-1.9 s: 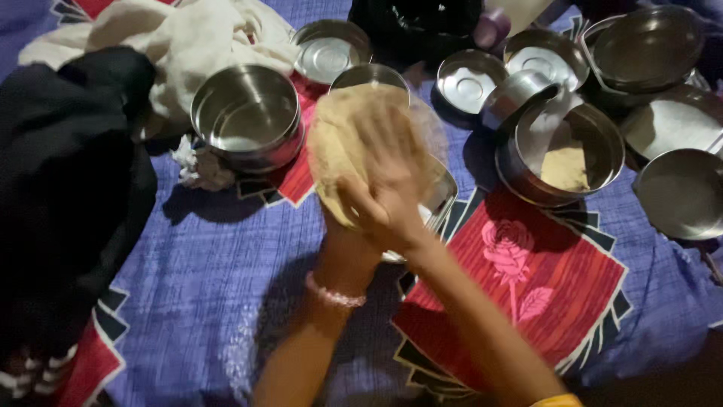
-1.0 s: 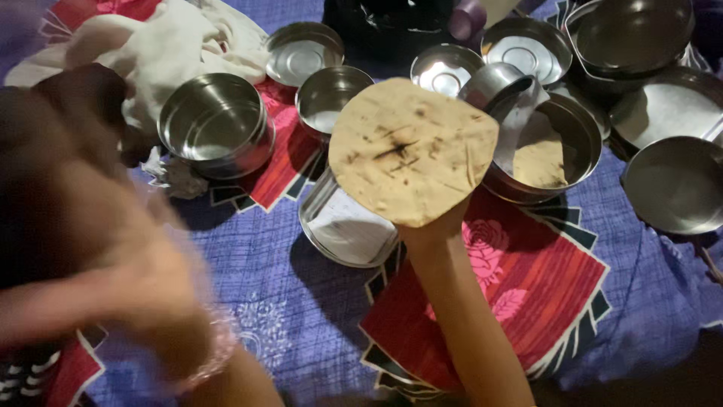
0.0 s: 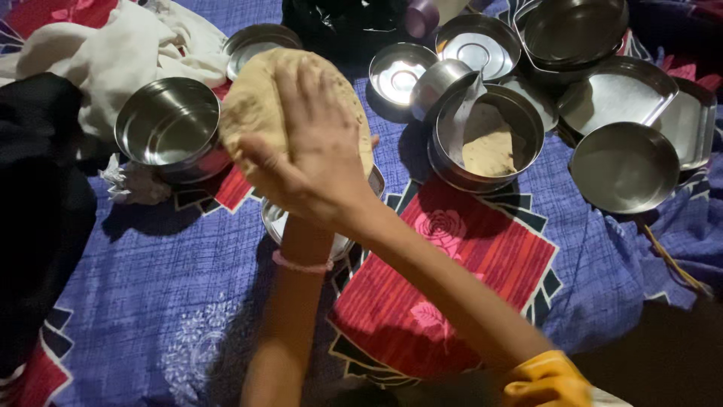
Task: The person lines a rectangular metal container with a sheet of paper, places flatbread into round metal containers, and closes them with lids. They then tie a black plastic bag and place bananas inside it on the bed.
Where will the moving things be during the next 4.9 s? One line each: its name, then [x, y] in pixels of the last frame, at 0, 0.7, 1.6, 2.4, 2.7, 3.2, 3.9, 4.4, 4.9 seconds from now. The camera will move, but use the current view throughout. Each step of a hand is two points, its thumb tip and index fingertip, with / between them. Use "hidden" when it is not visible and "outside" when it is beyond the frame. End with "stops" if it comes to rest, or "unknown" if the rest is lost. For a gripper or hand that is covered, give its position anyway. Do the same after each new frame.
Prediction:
round flatbread: [291, 122] [271, 149] [418, 116] [272, 195] [275, 199] [232, 200] [248, 192] [302, 164] [398, 142]
left hand: [301, 150]/[296, 103] [240, 189]/[266, 117] [339, 184]/[319, 127] [232, 161]/[275, 108] [240, 156]/[271, 117] [193, 174]/[217, 131] [203, 157]/[227, 105] [291, 175]/[290, 112] [387, 202]/[397, 149]
right hand: [256, 149]/[292, 73] [252, 219]/[258, 134] [476, 110]/[433, 77] [261, 278]/[236, 183] [254, 247]/[251, 181] [279, 245]/[253, 200] [308, 192]/[339, 86] [317, 185]/[303, 114] [428, 102]/[421, 55]

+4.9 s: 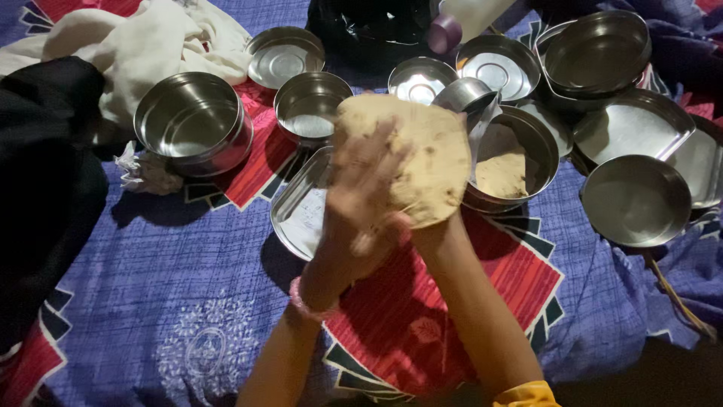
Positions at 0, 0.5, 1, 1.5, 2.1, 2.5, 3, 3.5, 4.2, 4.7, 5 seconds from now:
round flatbread: [407, 156] [332, 173] [317, 201] [234, 196] [250, 189] [263, 190] [306, 174] [332, 176] [326, 166] [322, 161] [323, 151]
left hand: [392, 215]/[404, 163] [272, 185]/[308, 134] [266, 188]/[296, 140] [201, 163]/[212, 111] [198, 157]/[226, 102] [222, 157]/[239, 114] [232, 150]/[279, 118] [285, 143]/[329, 129] [310, 160]/[311, 138] [326, 167]/[334, 144] [334, 163]/[344, 143]
right hand: [440, 120]/[436, 72] [250, 237]/[253, 145] [295, 187]/[305, 109] [261, 262]/[248, 181] [271, 238]/[272, 177] [321, 160]/[348, 123] [360, 143]/[357, 130] [340, 163]/[347, 135] [382, 145]/[370, 124] [349, 194]/[339, 171] [349, 173]/[350, 155]

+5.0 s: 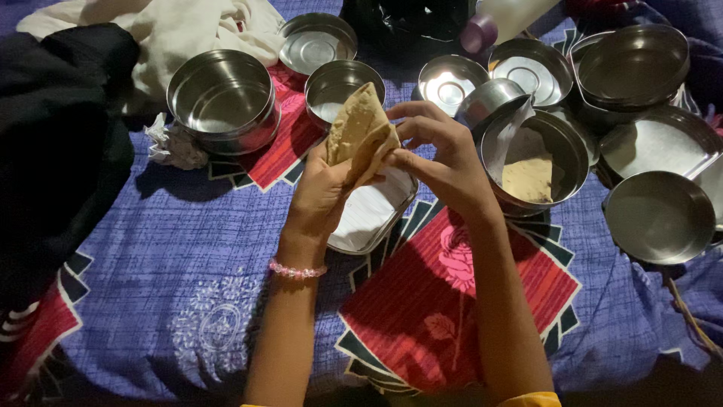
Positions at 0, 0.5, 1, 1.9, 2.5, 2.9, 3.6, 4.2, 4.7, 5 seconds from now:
round flatbread: [361, 136] [375, 140] [382, 153] [339, 204] [339, 171] [363, 174] [361, 187] [567, 139] [551, 144] [549, 143]
left hand: [372, 148]/[382, 130] [370, 145]/[395, 133] [352, 148]/[355, 137] [321, 147]/[310, 130] [317, 156]/[319, 150] [333, 188]/[333, 186] [350, 183]/[345, 186] [368, 184]/[370, 175] [354, 170]/[357, 163] [352, 170]/[353, 162]
right hand: [386, 159]/[387, 142] [390, 144]/[395, 135] [397, 138]/[392, 119] [334, 177]/[328, 173] [361, 163]/[357, 149] [376, 145]/[366, 142] [365, 154]/[363, 134] [619, 95]/[596, 94] [577, 118]/[582, 112] [571, 129]/[585, 121]

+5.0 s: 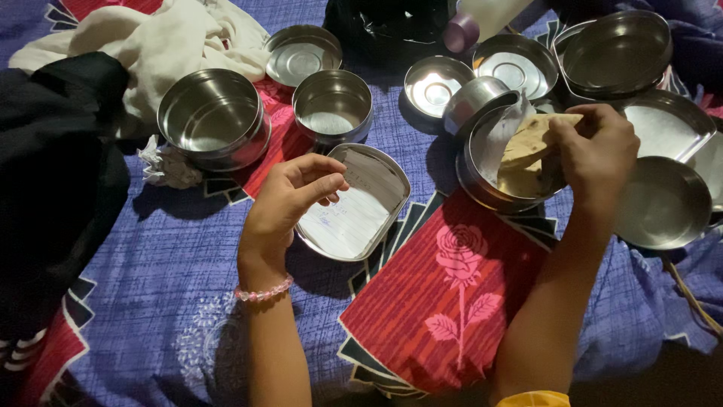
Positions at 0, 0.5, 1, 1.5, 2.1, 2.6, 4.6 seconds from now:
round flatbread: [533, 138] [520, 143] [534, 134] stops
paper-lined rectangular metal container: [354, 202] [355, 204] [388, 225] [429, 244] [475, 253] [523, 272] [523, 282]
left hand: [341, 178]/[342, 170] [320, 187]/[306, 183] [347, 207]/[340, 213] [390, 237]/[382, 233] [428, 237]/[428, 249] [467, 269]/[461, 280] unknown
right hand: [558, 121]/[572, 113] [540, 133]/[563, 122] [596, 115]/[616, 112] [591, 103]/[597, 100] [553, 186]/[562, 180] [300, 263]/[317, 233] [423, 76]/[430, 75]

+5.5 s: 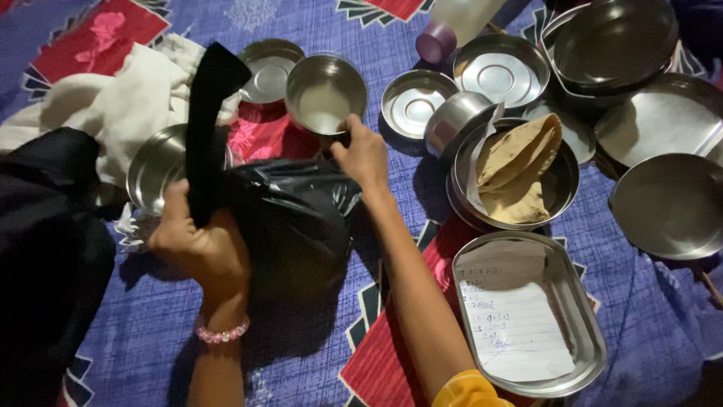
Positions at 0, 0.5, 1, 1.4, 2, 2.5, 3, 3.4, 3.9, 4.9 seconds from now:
black plastic bag: [288, 220] [298, 172] [322, 123] [336, 92] [294, 120] [241, 180] [259, 200] [233, 214] stops
small round steel container: [325, 96] [348, 73] [343, 44] stops
left hand: [215, 194]/[207, 183] [236, 170]/[227, 129] [266, 100]/[259, 62] [285, 58]/[283, 27] [284, 104]/[260, 83] [256, 116]/[230, 114] [268, 152]/[259, 138] [276, 153]/[261, 141] [270, 158]/[265, 148] [275, 152]/[266, 147]
right hand: [335, 143]/[343, 125] [358, 117]/[371, 99] [369, 90]/[380, 87] [360, 94]/[378, 86] [332, 88]/[326, 74] [279, 124]/[261, 97] [274, 153]/[268, 133] [271, 148]/[268, 129] [273, 143]/[276, 126] [281, 141]/[279, 126]

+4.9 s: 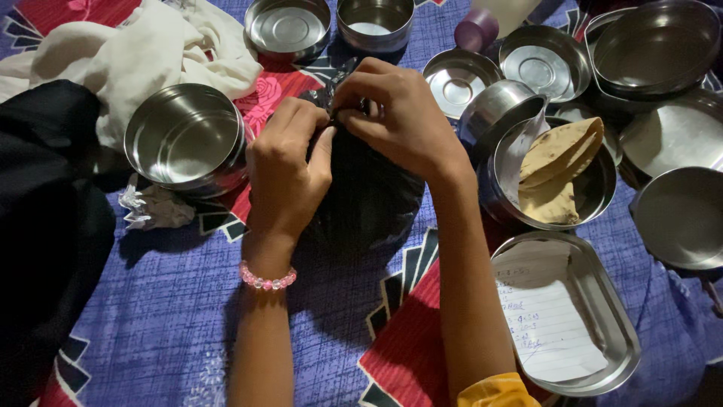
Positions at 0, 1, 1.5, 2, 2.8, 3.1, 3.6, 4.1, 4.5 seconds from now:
black plastic bag: [359, 190] [356, 192] [353, 197] [346, 192] [350, 194] [352, 194] [344, 193] stops
left hand: [330, 129]/[323, 122] [338, 138]/[316, 135] [325, 142]/[313, 141] [313, 128]/[299, 131] [315, 118]/[306, 119] [310, 115]/[301, 118] [320, 132]/[306, 145] [319, 129]/[302, 141] [307, 121]/[301, 139]
right hand: [337, 118]/[336, 101] [337, 126]/[342, 114] [328, 123]/[341, 115] [332, 100]/[340, 104] [331, 104]/[338, 103] [331, 102]/[338, 100] [329, 107]/[335, 101] stops

